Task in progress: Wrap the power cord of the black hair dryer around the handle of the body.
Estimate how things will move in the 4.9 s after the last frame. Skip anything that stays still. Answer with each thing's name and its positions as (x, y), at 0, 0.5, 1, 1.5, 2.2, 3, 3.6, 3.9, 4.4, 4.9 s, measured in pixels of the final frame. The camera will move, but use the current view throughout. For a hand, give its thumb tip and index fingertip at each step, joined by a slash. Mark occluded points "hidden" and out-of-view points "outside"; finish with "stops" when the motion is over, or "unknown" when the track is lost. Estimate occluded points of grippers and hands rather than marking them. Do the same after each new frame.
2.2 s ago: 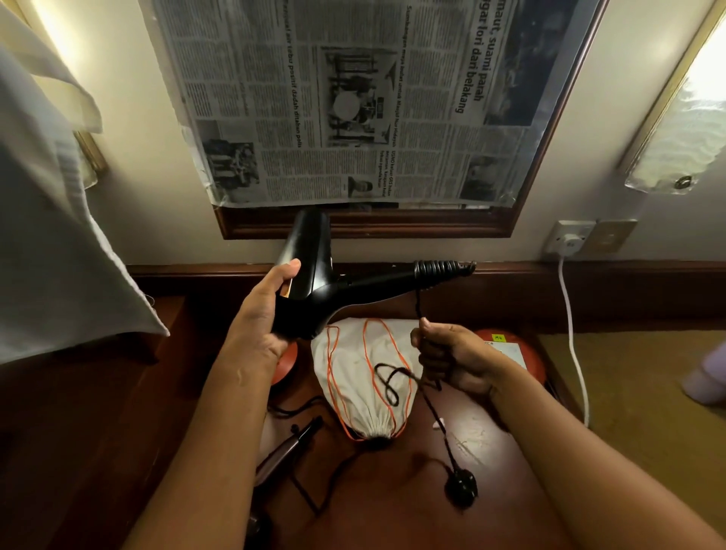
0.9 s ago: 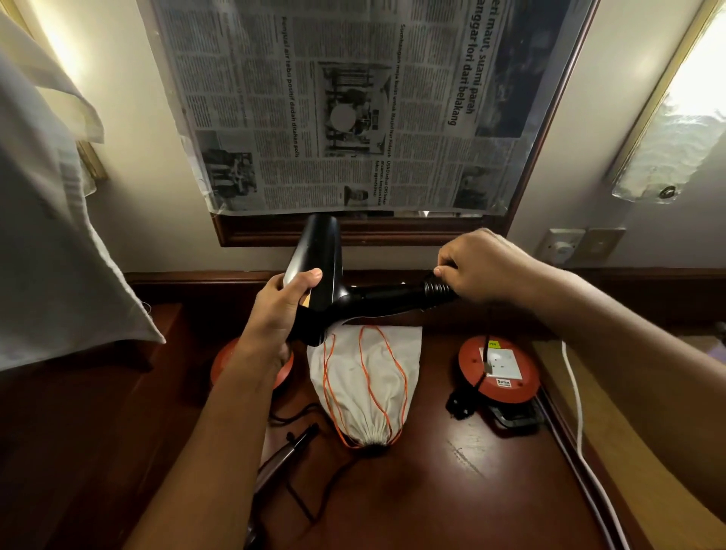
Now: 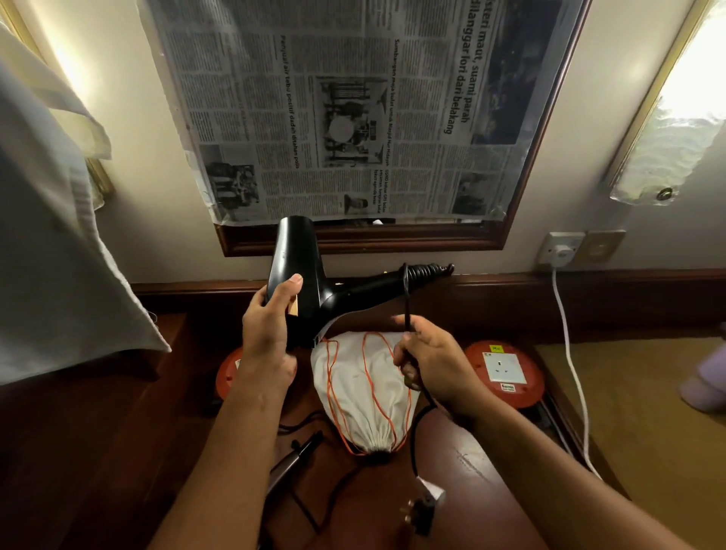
black hair dryer: (319, 297) (318, 306) (329, 316) (349, 334) (344, 312) (332, 297) (329, 283) (326, 273) (331, 264) (332, 259)
left hand: (302, 277)/(291, 278) (304, 283)/(293, 283) (307, 291)/(322, 295) (327, 305)/(347, 311) (334, 289)/(325, 297) (315, 273)/(319, 278) (309, 259)/(311, 266) (306, 250)/(307, 258) (313, 240)/(314, 249) (312, 230)/(318, 237)
right hand: (405, 333)/(388, 319) (405, 351)/(395, 319) (429, 323)/(433, 361) (438, 310)/(478, 327) (443, 307)/(443, 322) (405, 389)/(401, 390) (409, 374)/(402, 350) (407, 363)/(395, 371) (394, 358)/(405, 351) (406, 325)/(426, 345)

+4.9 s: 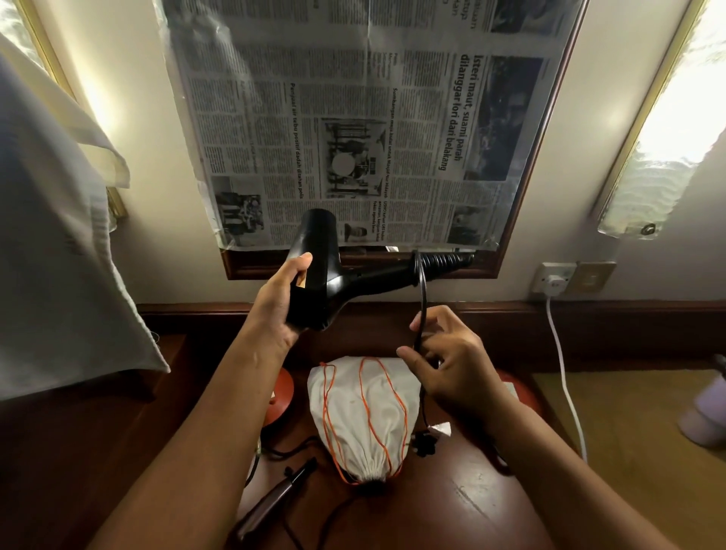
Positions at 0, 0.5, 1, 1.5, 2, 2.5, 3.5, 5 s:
black hair dryer: (330, 285) (325, 279) (332, 295) (345, 306) (355, 341) (358, 353) (345, 318) (331, 312)
left hand: (312, 257)/(318, 264) (307, 253)/(310, 256) (315, 267)/(322, 277) (329, 277)/(347, 286) (341, 310)/(362, 324) (348, 328)/(354, 328) (333, 298)/(327, 299) (315, 287)/(326, 293)
right hand: (399, 350)/(418, 369) (417, 335)/(397, 361) (420, 363)/(414, 385) (448, 330)/(454, 347) (460, 335)/(464, 345) (444, 311)/(471, 322) (403, 354)/(407, 353) (412, 344)/(420, 378)

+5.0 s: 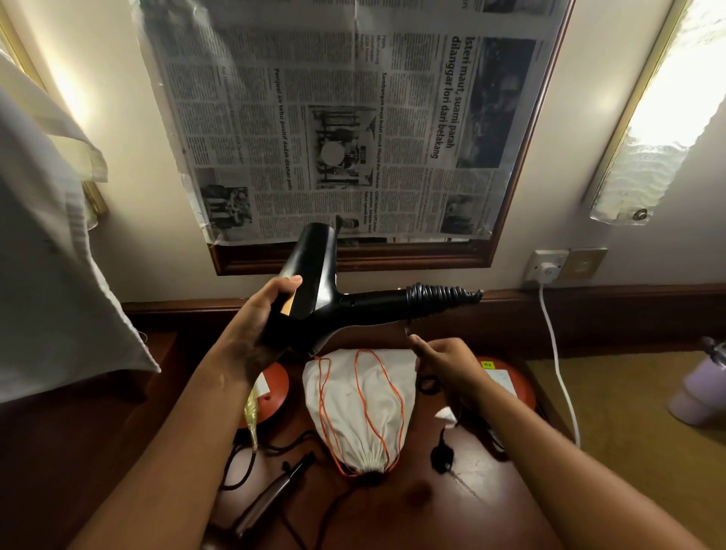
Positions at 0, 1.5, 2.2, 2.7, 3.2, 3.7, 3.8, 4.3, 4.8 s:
black hair dryer: (324, 307) (346, 304) (321, 296) (316, 298) (315, 303) (328, 315) (334, 322) (357, 335) (350, 304)
left hand: (307, 282)/(318, 287) (346, 282)/(324, 267) (308, 275)/(299, 273) (297, 276)/(311, 280) (294, 281)/(313, 283) (311, 293)/(328, 295) (320, 298)/(337, 303) (360, 306)/(348, 303) (341, 286)/(328, 287)
right hand: (407, 336)/(416, 370) (434, 304)/(435, 302) (395, 351)/(385, 340) (410, 344)/(394, 358) (402, 337)/(417, 372) (442, 333)/(438, 337) (453, 324)/(452, 331) (440, 286)/(459, 291) (431, 293)/(438, 306)

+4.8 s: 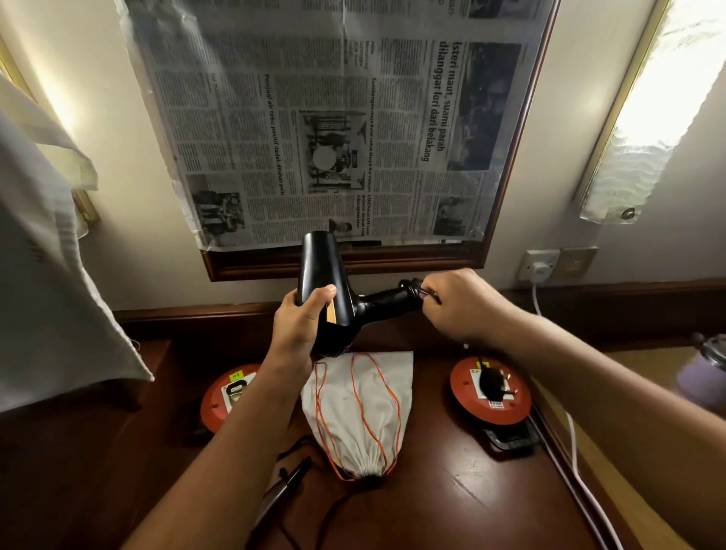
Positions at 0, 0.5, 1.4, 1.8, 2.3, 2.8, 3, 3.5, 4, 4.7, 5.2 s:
black hair dryer: (344, 307) (328, 302) (321, 313) (343, 330) (352, 328) (344, 327) (342, 328) (340, 331) (358, 352) (385, 383) (407, 437)
left hand: (334, 290)/(322, 291) (312, 277)/(321, 283) (303, 284)/(319, 291) (327, 303)/(347, 308) (345, 307)/(333, 308) (327, 303)/(330, 308) (325, 301)/(339, 307) (328, 304)/(343, 308) (339, 316)/(358, 332) (386, 361)/(376, 359) (405, 415)/(398, 419)
right hand: (424, 295)/(431, 307) (401, 334)/(400, 365) (430, 334)/(447, 353) (442, 295)/(460, 304) (411, 300)/(427, 312) (412, 362)/(395, 363) (413, 369)/(404, 386) (424, 357)/(421, 348) (441, 361)/(448, 376) (425, 372)/(431, 375) (464, 445)/(459, 438)

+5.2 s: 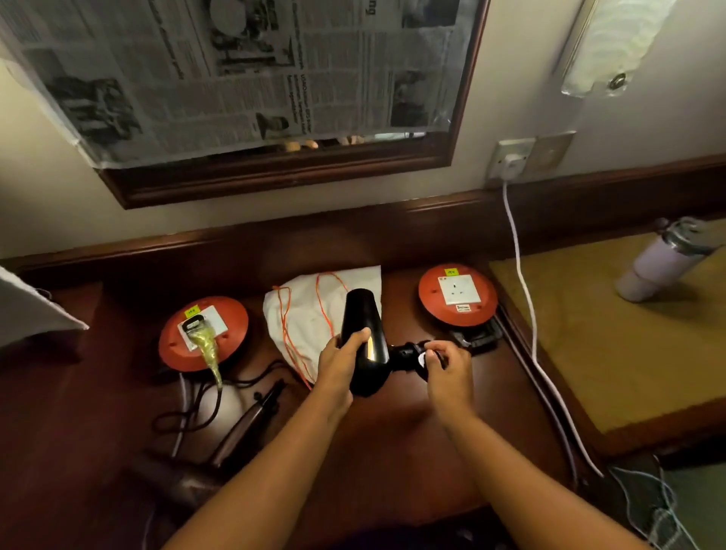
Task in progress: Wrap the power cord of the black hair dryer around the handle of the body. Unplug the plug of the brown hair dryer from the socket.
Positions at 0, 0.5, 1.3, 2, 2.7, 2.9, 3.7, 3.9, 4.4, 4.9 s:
black hair dryer: (374, 352) (392, 394) (394, 394) (393, 389) (397, 384) (399, 385) (413, 354) stops
left hand: (369, 332)/(363, 336) (394, 370)/(381, 368) (393, 367)/(380, 363) (385, 369)/(371, 357) (355, 373)/(351, 365) (324, 384)/(322, 374) (175, 361)/(172, 351) (183, 342)/(177, 330) (207, 319)/(194, 314) (205, 312)/(190, 317)
right hand: (430, 353)/(425, 347) (439, 388)/(441, 383) (439, 391)/(451, 390) (435, 374)/(449, 391) (421, 350)/(430, 364) (417, 359)/(435, 367) (228, 329)/(236, 316) (217, 327)/(219, 311) (224, 324)/(211, 309) (226, 326)/(208, 308)

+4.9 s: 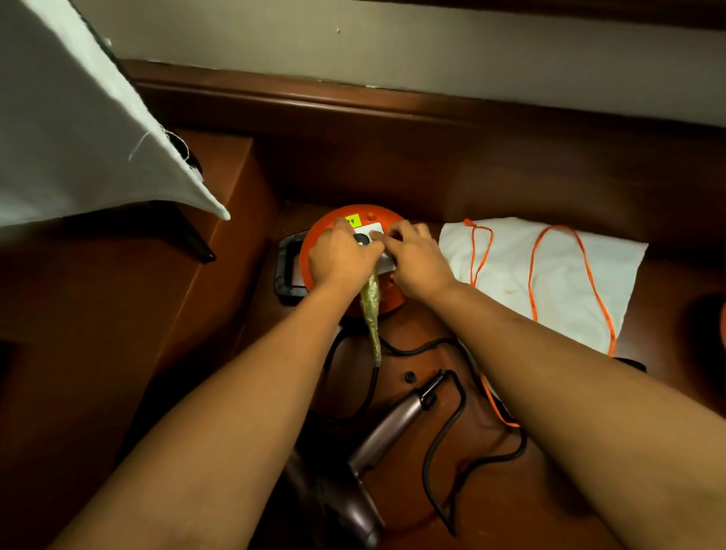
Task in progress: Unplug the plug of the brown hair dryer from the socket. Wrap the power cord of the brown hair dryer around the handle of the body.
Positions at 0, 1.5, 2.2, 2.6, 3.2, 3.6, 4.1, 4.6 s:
brown hair dryer: (340, 497) (340, 497) (340, 497) (326, 492) (282, 477) (193, 464) (224, 362) (500, 178)
left hand: (375, 234)/(349, 232) (352, 219)/(331, 217) (315, 360)/(305, 338) (321, 455)/(250, 461) (308, 460)/(219, 452) (252, 418)/(120, 373) (266, 343)/(132, 265) (539, 144)/outside
right hand: (393, 262)/(374, 226) (389, 249)/(386, 220) (444, 313)/(452, 283) (550, 393)/(559, 376) (557, 409)/(589, 403) (359, 500)/(311, 507) (507, 394)/(488, 327) outside

